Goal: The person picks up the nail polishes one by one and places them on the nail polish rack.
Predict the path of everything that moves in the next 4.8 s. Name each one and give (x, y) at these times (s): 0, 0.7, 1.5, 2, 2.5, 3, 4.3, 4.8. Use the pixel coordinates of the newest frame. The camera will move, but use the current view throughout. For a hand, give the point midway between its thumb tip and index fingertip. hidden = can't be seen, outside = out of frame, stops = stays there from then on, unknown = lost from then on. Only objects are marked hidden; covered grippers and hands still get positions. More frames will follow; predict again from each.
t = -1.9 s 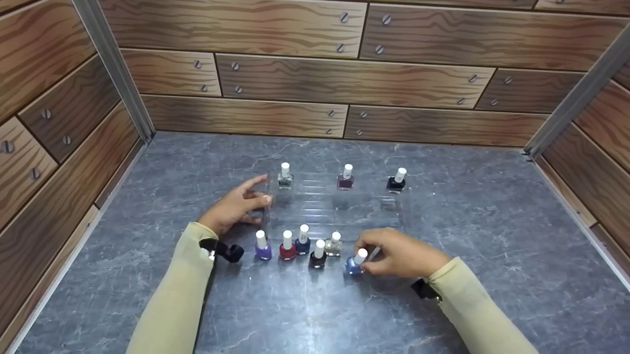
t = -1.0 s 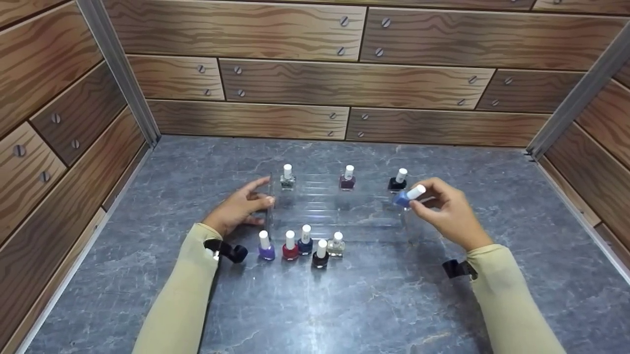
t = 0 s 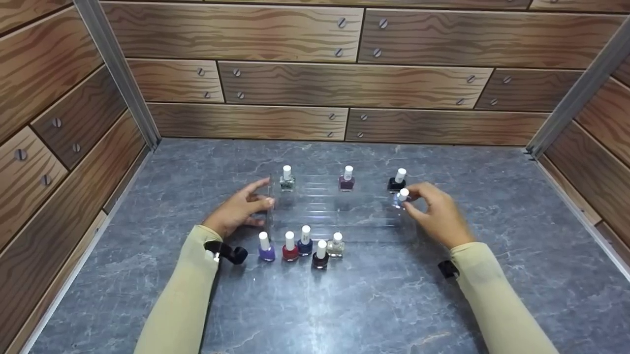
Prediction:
right hand: (410, 204) (407, 206) (418, 198) (412, 205) (405, 212) (402, 217) (344, 247) (345, 253)

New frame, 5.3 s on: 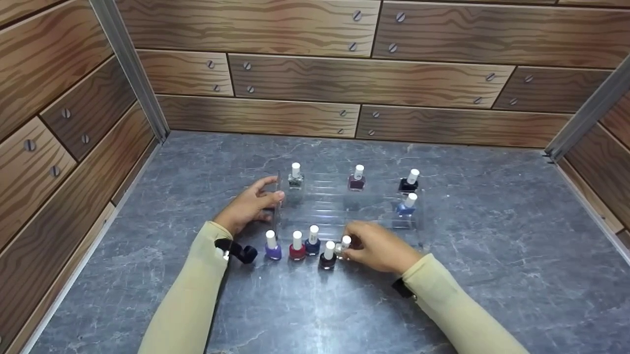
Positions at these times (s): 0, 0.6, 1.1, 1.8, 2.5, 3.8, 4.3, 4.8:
clear nail polish bottle: (343, 247) (343, 246) (344, 246) (363, 190) (367, 187) (350, 203) stops
right hand: (352, 253) (353, 252) (354, 253) (372, 197) (377, 192) (361, 203) (394, 198) (407, 194)

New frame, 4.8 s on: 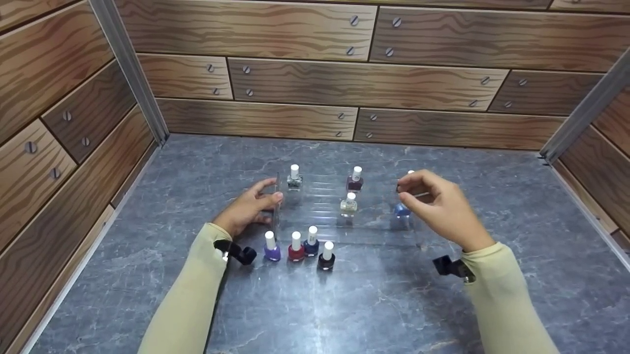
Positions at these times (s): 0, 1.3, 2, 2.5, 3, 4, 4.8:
dark maroon nail polish bottle: (327, 258) (327, 258) (327, 258) (327, 258) (327, 257) (347, 218) (380, 172)
right hand: (404, 195) (395, 206) (387, 215) (358, 243) (339, 259) (354, 228) (385, 180)

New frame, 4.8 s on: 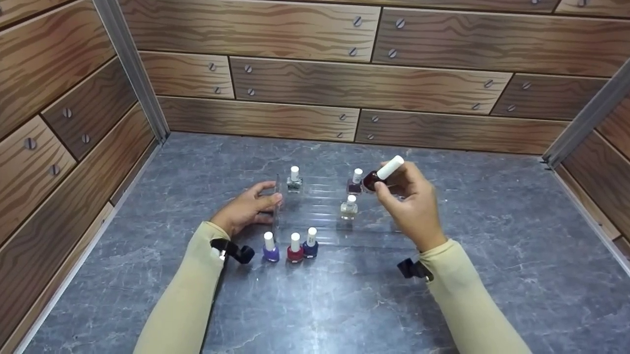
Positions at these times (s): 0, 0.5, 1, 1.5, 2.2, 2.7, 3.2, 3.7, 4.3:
dark maroon nail polish bottle: (381, 175) (377, 178) (374, 183) (322, 197) (293, 198) stops
right hand: (385, 183) (383, 187) (377, 191) (331, 204) (303, 206) (302, 204) (405, 199) (410, 204) (407, 208)

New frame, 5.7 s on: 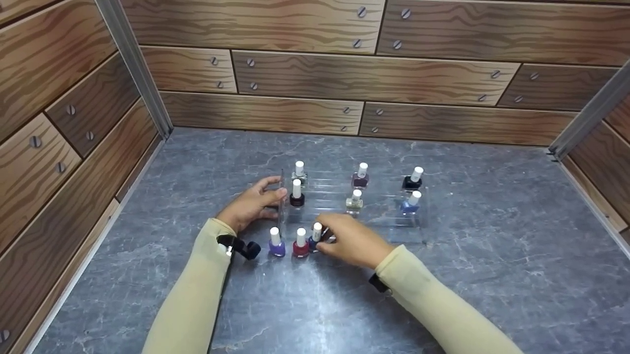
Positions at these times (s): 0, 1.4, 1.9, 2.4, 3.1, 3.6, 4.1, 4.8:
navy blue nail polish bottle: (315, 238) (320, 245) (355, 224) (420, 189) (415, 213) (415, 222) (416, 223) (417, 229)
right hand: (324, 243) (332, 253) (360, 234) (422, 195) (421, 222) (422, 228) (419, 225) (428, 215)

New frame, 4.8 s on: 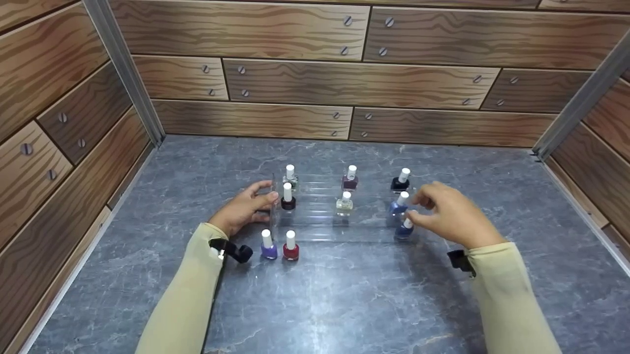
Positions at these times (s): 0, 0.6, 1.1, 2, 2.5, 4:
red nail polish bottle: (290, 247) (290, 247) (290, 247) (290, 247) (291, 247) (357, 183)
right hand: (416, 214) (412, 207) (405, 213) (371, 220) (304, 249) (360, 193)

